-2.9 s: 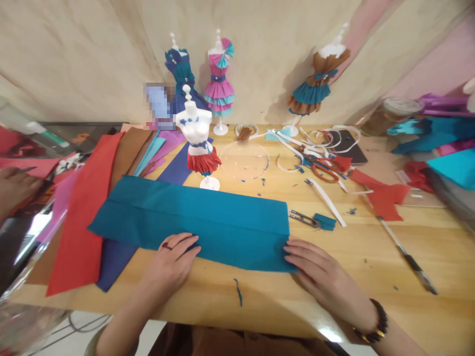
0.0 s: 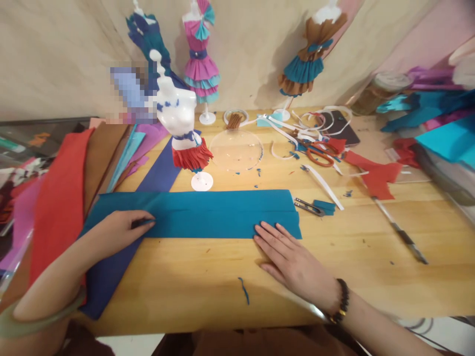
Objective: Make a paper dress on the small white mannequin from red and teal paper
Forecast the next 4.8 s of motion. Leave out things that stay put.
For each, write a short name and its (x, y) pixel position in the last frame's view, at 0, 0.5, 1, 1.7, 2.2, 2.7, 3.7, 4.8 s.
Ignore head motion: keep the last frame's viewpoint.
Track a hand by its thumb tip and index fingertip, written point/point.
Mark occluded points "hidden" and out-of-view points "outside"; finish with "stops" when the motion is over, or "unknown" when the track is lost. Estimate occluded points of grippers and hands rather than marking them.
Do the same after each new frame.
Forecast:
long teal paper strip: (194, 215) (224, 214) (225, 217) (225, 217) (225, 217) (224, 216) (222, 217) (213, 213)
left hand: (155, 223)/(156, 223) (139, 242)/(142, 233) unknown
right hand: (261, 259)/(253, 239) (286, 249)/(273, 233) (287, 255)/(274, 232) (288, 255)/(275, 231) (288, 255)/(276, 232) (288, 252)/(275, 233) (286, 250)/(273, 232) (288, 247)/(287, 217)

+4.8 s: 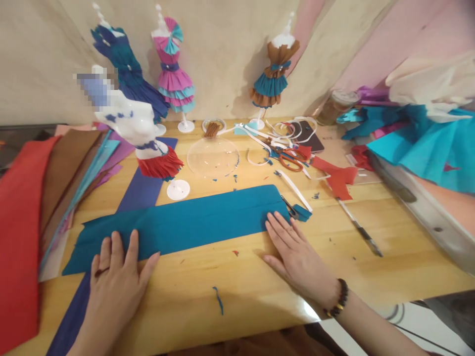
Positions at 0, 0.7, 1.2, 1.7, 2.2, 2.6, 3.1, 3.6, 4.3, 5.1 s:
long teal paper strip: (189, 222) (200, 223) (185, 222) (188, 219) (180, 223) (178, 222) stops
small black thread snips: (291, 210) (291, 210) (291, 210) (281, 202) (282, 196) (301, 186) (286, 223) (285, 233) (286, 227) (274, 235)
right hand: (262, 252)/(260, 222) (219, 269)/(215, 235) (223, 265)/(222, 229) (282, 208)/(277, 198) (294, 206)/(284, 193) (304, 189)/(294, 185) (288, 227)/(282, 221) (286, 233)/(281, 233) (279, 230)/(283, 229) (275, 234)/(277, 231)

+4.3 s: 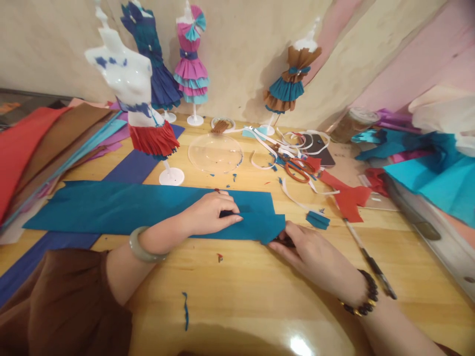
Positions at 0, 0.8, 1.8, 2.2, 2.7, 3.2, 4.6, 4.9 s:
small black thread snips: (282, 238) (266, 246) (267, 246) (268, 245) (268, 244) (263, 244) (258, 242) (256, 241)
left hand: (243, 218)/(236, 224) (243, 234)/(251, 229) stops
right hand: (272, 241)/(277, 241) (267, 245)/(271, 243) (267, 247)/(266, 241) (268, 245)/(269, 242) (266, 245)/(266, 241) (263, 246)/(265, 241) (256, 245)/(262, 244) (254, 246)/(259, 244)

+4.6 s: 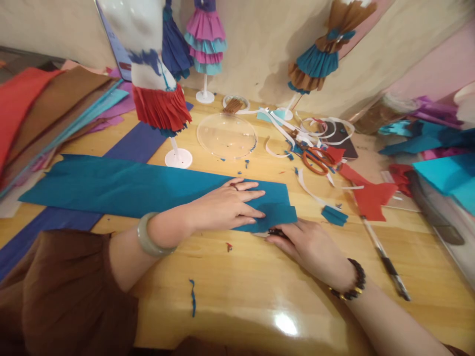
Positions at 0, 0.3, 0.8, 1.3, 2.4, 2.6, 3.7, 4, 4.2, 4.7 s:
small black thread snips: (270, 233) (269, 233) (266, 234) (265, 233) (259, 234) (259, 233) (261, 237) (255, 236) (252, 236) (250, 235)
right hand: (269, 237)/(272, 235) (268, 237)/(270, 235) (265, 239)/(269, 233) (264, 237)/(267, 234) (256, 239)/(260, 232) (256, 239)/(260, 234) (259, 244)/(263, 235) (251, 244)/(258, 236) (248, 242)/(253, 234) (246, 241)/(253, 233)

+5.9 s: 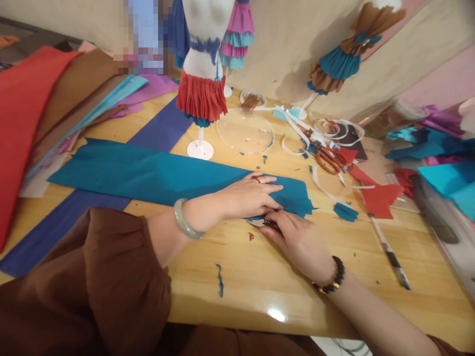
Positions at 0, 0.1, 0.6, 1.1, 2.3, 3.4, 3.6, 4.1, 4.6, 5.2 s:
long teal paper strip: (181, 180) (181, 180) (181, 180) (183, 180) (193, 177) (185, 181) stops
small black thread snips: (265, 223) (265, 224) (263, 224) (261, 222) (260, 224) (281, 230) (271, 226) (253, 223) (250, 221) (249, 220)
left hand: (270, 211)/(279, 212) (270, 211)/(279, 212) (269, 211)/(279, 212) (270, 210)/(279, 212) (268, 197)/(275, 185) (238, 201)/(244, 189) (238, 202)/(244, 190) (236, 205)/(244, 191) (236, 205)/(243, 192) (235, 209)/(244, 192)
right hand: (263, 226)/(265, 223) (263, 227)/(264, 222) (260, 226)/(263, 221) (258, 226)/(260, 221) (259, 231)/(261, 222) (280, 235)/(280, 231) (271, 233)/(270, 227) (252, 226)/(253, 220) (250, 224)/(251, 220) (249, 223)/(250, 220)

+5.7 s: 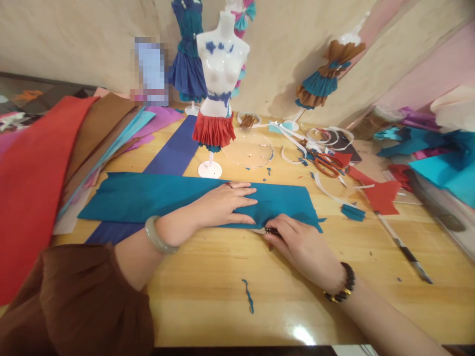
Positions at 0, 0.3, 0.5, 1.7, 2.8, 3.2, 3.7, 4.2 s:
small black thread snips: (266, 231) (261, 232) (261, 231) (255, 230) (248, 232) (246, 231) stops
right hand: (266, 234)/(267, 232) (262, 235)/(264, 230) (261, 234)/(263, 230) (253, 234)/(257, 231) (246, 234)/(251, 230) (245, 234)/(250, 229) stops

